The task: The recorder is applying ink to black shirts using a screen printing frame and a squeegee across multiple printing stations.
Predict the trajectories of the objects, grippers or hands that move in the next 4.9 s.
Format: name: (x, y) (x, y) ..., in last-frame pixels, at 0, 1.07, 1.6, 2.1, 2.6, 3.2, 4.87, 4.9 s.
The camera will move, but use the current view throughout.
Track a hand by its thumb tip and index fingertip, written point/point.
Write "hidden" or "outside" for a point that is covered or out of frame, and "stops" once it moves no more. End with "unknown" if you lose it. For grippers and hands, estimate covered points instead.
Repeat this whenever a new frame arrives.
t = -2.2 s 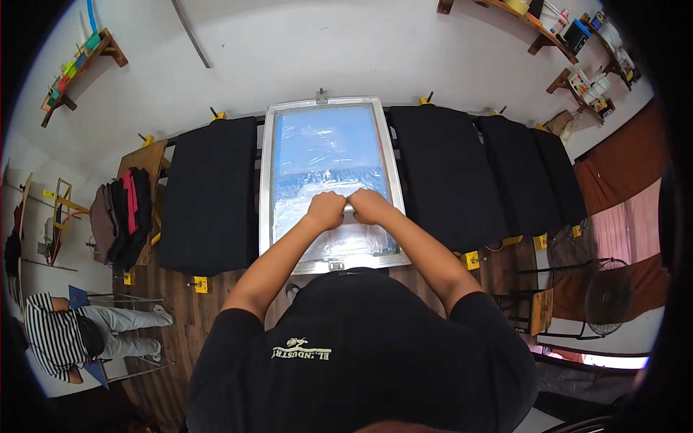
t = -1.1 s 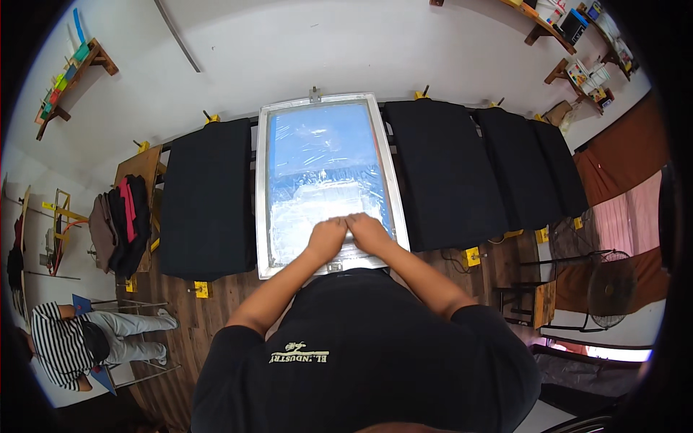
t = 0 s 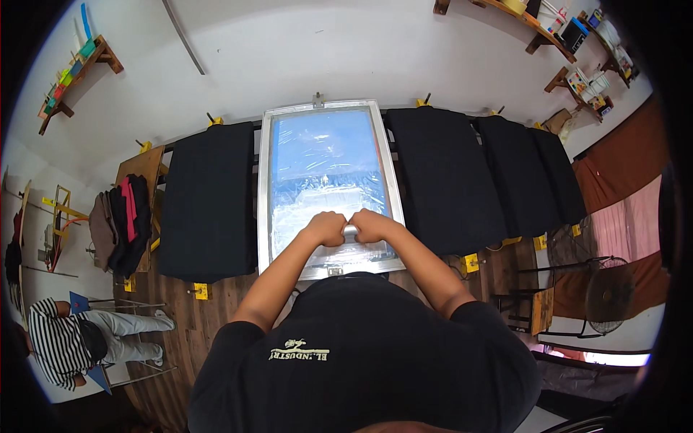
metal-handled squeegee: (350, 229) (349, 243) (349, 246) (347, 209) (349, 235) (348, 239) (344, 213) (345, 215)
left hand: (338, 238)/(336, 236) (337, 248)/(337, 247) (340, 246)/(341, 242) (336, 214)/(336, 212) (337, 241)/(337, 240) (338, 242)/(337, 242) (335, 215)/(335, 213) (334, 216)/(335, 214)
right hand: (360, 237)/(356, 231) (360, 246)/(357, 242) (357, 244)/(353, 240) (357, 213)/(355, 208) (362, 240)/(358, 237) (360, 242)/(358, 238) (355, 216)/(352, 210) (355, 217)/(351, 211)

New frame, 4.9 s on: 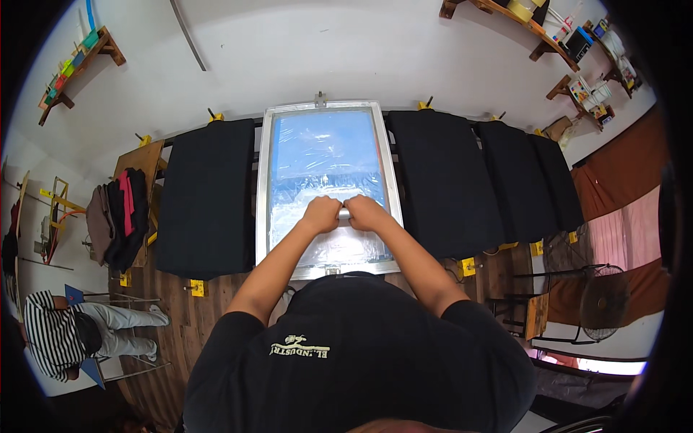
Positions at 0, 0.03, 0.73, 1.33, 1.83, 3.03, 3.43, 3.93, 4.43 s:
metal-handled squeegee: (343, 214) (344, 217) (347, 228) (347, 211) (346, 244) (346, 234) (345, 228) (347, 248) (345, 228)
left hand: (334, 216)/(334, 214) (333, 217)/(334, 215) (338, 229)/(339, 227) (337, 216)/(336, 214) (335, 249)/(333, 248) (336, 238)/(335, 237) (334, 232)/(334, 230) (336, 252)/(335, 250) (335, 232)/(334, 230)
right hand: (354, 217)/(351, 212) (354, 218)/(351, 213) (357, 230)/(352, 223) (357, 216)/(352, 212) (356, 248)/(354, 242) (356, 238)/(353, 232) (357, 237)/(354, 230) (358, 249)/(353, 243) (356, 231)/(354, 227)

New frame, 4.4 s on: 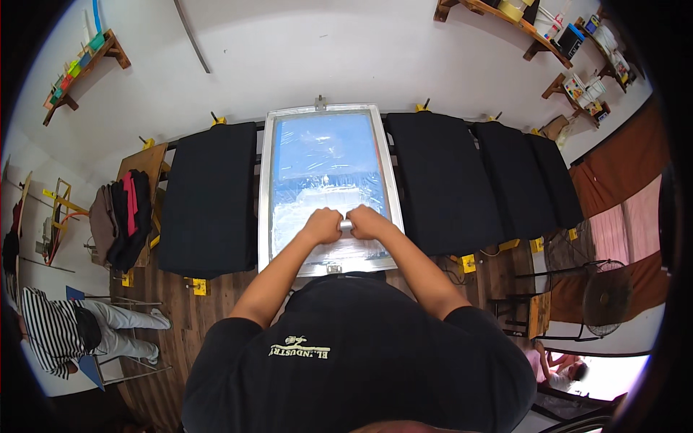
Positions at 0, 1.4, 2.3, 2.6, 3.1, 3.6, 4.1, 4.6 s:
metal-handled squeegee: (345, 225) (349, 259) stops
left hand: (336, 230)/(335, 229) (266, 250)/(256, 243) (244, 240)/(253, 238) (242, 237)/(252, 235) (244, 238)/(254, 236) (247, 240)/(252, 236) (248, 242)/(254, 239) (254, 245)/(257, 242)
right hand: (356, 230)/(354, 225) (399, 237)/(402, 232) (416, 226)/(404, 223) (418, 225)/(406, 219) unknown

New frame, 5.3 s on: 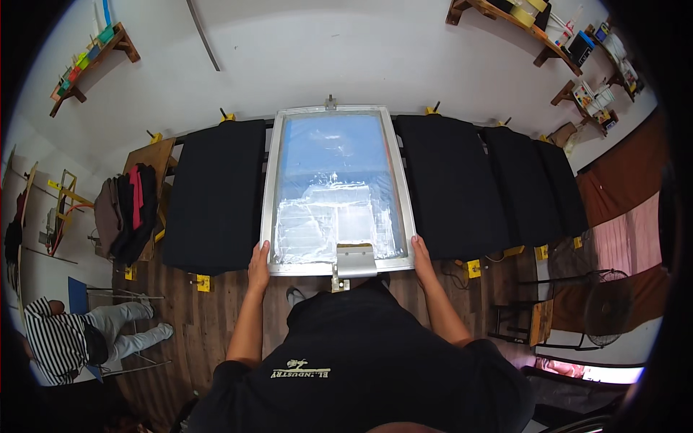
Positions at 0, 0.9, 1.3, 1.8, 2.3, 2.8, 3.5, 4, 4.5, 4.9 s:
metal-handled squeegee: (355, 260) (355, 260) (355, 260) (355, 243) (356, 256) (355, 209) (355, 224) (354, 227) (354, 227) (356, 257)
left hand: (263, 243)/(263, 240) (311, 260)/(293, 241) (352, 267)/(349, 254) (344, 248)/(344, 245) (347, 253)/(347, 250) (345, 216)/(345, 213) (344, 231)/(343, 227) (343, 231)/(342, 228) (343, 235)/(342, 233) (348, 261)/(346, 256)
right hand: (415, 237)/(410, 231) (382, 267)/(391, 244) (358, 269)/(359, 255) (363, 248)/(364, 243) (361, 255)/(356, 246) (362, 217)/(361, 211) (362, 230)/(359, 224) (362, 232)/(360, 227) (363, 235)/(363, 231) (361, 264)/(359, 252)

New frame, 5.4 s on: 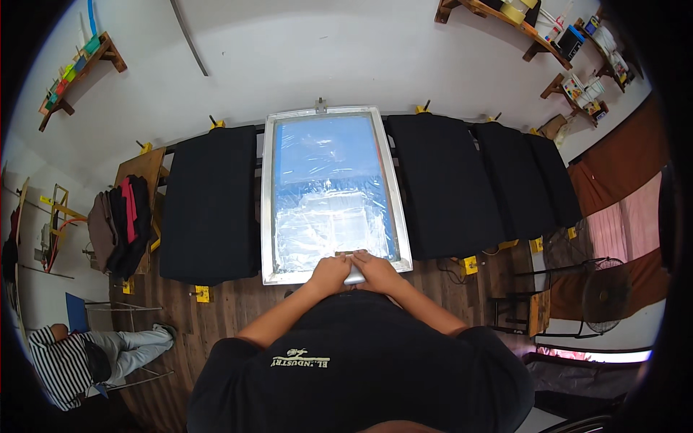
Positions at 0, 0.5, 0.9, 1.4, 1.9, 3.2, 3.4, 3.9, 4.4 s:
aluminum screen printing frame: (332, 191) (332, 191) (331, 189) (331, 189) (332, 187) (334, 170) (335, 169) (330, 168) (328, 172)
left hand: (349, 285)/(345, 264) (248, 232)/(252, 228) (248, 234)/(258, 232) (259, 231)/(268, 235) (258, 231)/(267, 236) (225, 229)/(232, 234) (227, 229)/(234, 234) stops
right hand: (358, 285)/(353, 257) (418, 213)/(393, 214) (408, 224)/(408, 222) (401, 226)/(403, 238) (409, 227)/(408, 238) (399, 219)/(399, 229) (400, 217)/(400, 227) (397, 218)/(398, 229) (393, 220)/(396, 230)

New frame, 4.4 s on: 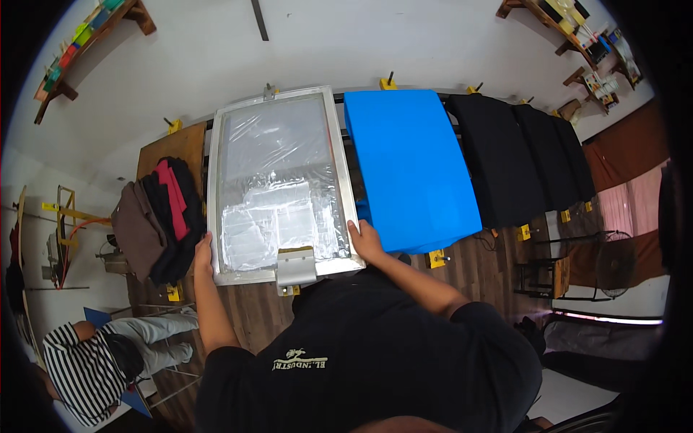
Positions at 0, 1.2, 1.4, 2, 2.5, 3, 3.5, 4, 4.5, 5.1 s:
metal-handled squeegee: (296, 266) (296, 266) (296, 266) (298, 267) (301, 241) (297, 224) (300, 234) (299, 251) (297, 242) (295, 213)
left hand: (209, 231)/(215, 233) (214, 232)/(219, 245) (218, 231)/(223, 242) (261, 271)/(254, 256) (290, 252)/(288, 244) (292, 238)/(286, 227) (291, 247)/(289, 239) (290, 251)/(289, 248) (288, 242)/(288, 241) (284, 218)/(284, 215)
right hand: (349, 221)/(356, 229) (348, 225)/(359, 232) (352, 225)/(363, 231) (305, 290)/(308, 264) (304, 252)/(306, 240) (299, 237)/(306, 224) (306, 246)/(307, 236) (305, 249)/(304, 246) (304, 241)/(301, 238) (303, 220)/(302, 214)

